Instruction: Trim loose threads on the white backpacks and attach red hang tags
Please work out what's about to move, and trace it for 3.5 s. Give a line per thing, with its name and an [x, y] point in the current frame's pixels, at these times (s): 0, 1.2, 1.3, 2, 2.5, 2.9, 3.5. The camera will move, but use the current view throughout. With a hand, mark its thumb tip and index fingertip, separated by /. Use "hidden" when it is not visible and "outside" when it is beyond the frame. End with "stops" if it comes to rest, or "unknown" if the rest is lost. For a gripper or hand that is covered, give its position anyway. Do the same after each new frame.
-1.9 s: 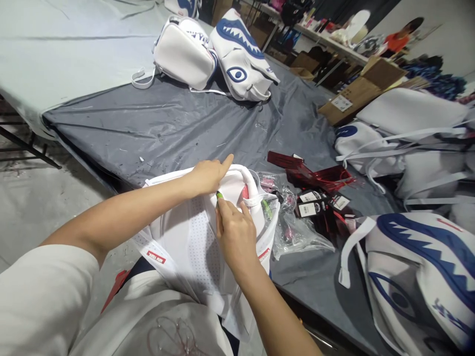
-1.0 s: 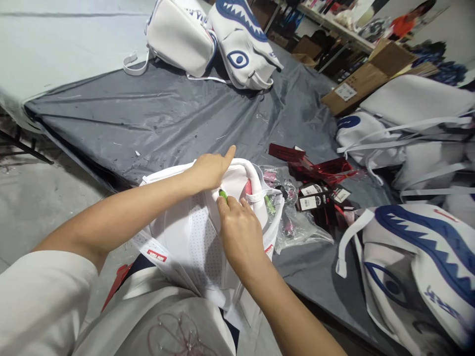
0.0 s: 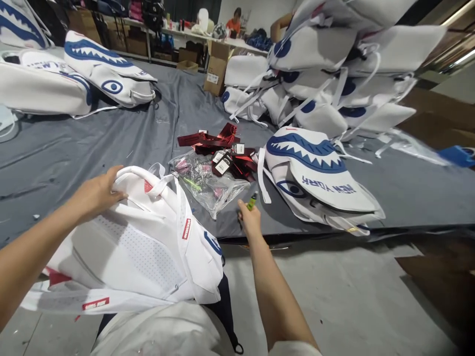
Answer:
white shark-print backpack: [130, 247] [133, 251] [134, 255] [133, 264] [137, 262] [128, 265] [262, 304]
green thread-trimming pen: [252, 203] [240, 239] [225, 242] [137, 204] [109, 192] [151, 237] outside
left hand: [126, 188]/[123, 170] [124, 192]/[118, 166] [126, 193]/[121, 167] [107, 210]/[95, 186] [108, 212]/[96, 193] [100, 214]/[97, 196] unknown
right hand: [237, 199]/[243, 206] [226, 222]/[222, 222] [211, 225]/[205, 226] [146, 211]/[139, 212] [122, 201]/[120, 200] [170, 227]/[166, 231] outside/[214, 305]

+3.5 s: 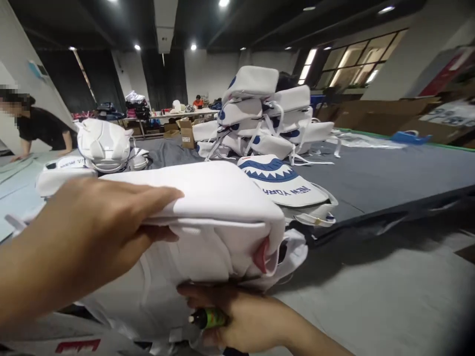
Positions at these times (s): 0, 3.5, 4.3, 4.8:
white shark-print backpack: [178, 247] hidden hidden [269, 169]
green thread-trimming pen: [209, 318] hidden [77, 270] hidden
white shark-print backpack: [105, 144] [105, 144] outside [132, 229]
left hand: [166, 230]/[172, 203] [8, 300]/[9, 289] outside [88, 273]/[87, 266]

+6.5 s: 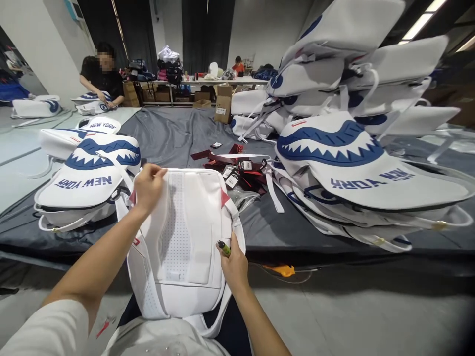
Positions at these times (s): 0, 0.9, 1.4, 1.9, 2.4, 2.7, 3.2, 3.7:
green thread-trimming pen: [224, 248] [207, 245] [216, 226] [206, 239] [218, 232] [210, 221] [207, 222] [207, 218]
white shark-print backpack: [182, 242] [159, 241] [160, 234] [159, 228] [161, 223] [162, 217] [161, 216] [160, 213]
left hand: [165, 172]/[163, 177] [185, 183]/[177, 182] [191, 222]/[193, 213] [190, 226]/[187, 223] stops
right hand: [223, 245]/[228, 230] [214, 252]/[209, 229] [217, 232]/[219, 218] [194, 251]/[201, 226] [196, 223]/[202, 225] [190, 217]/[198, 221] stops

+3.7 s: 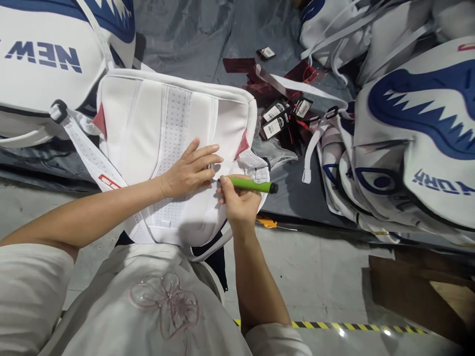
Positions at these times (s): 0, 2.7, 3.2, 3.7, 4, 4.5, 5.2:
green thread-trimming pen: [249, 184] hidden [228, 195] [214, 207] [216, 209] [257, 204] [215, 159]
white shark-print backpack: [174, 158] [188, 207] [181, 200] [184, 200] [189, 199] [209, 224] [195, 215]
left hand: [213, 184]/[210, 178] [219, 198]/[212, 187] [210, 171]/[233, 115] [200, 173]/[237, 118] [199, 160]/[231, 122] [200, 163]/[214, 117] [191, 155]/[207, 114]

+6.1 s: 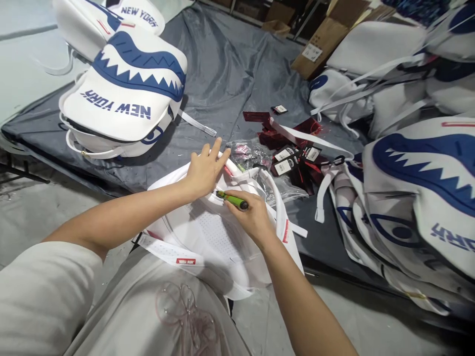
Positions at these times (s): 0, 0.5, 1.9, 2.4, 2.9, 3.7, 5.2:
green thread-trimming pen: [234, 200] [231, 199] hidden hidden [227, 198] [228, 204] [207, 194]
white shark-print backpack: [215, 227] [215, 229] [202, 199] [194, 201] [202, 209] [220, 238] [217, 231]
left hand: [214, 179]/[229, 150] [214, 178]/[228, 150] [220, 185]/[229, 149] [211, 186]/[232, 150] [210, 178]/[230, 150] [196, 178]/[214, 142] [196, 174]/[213, 142]

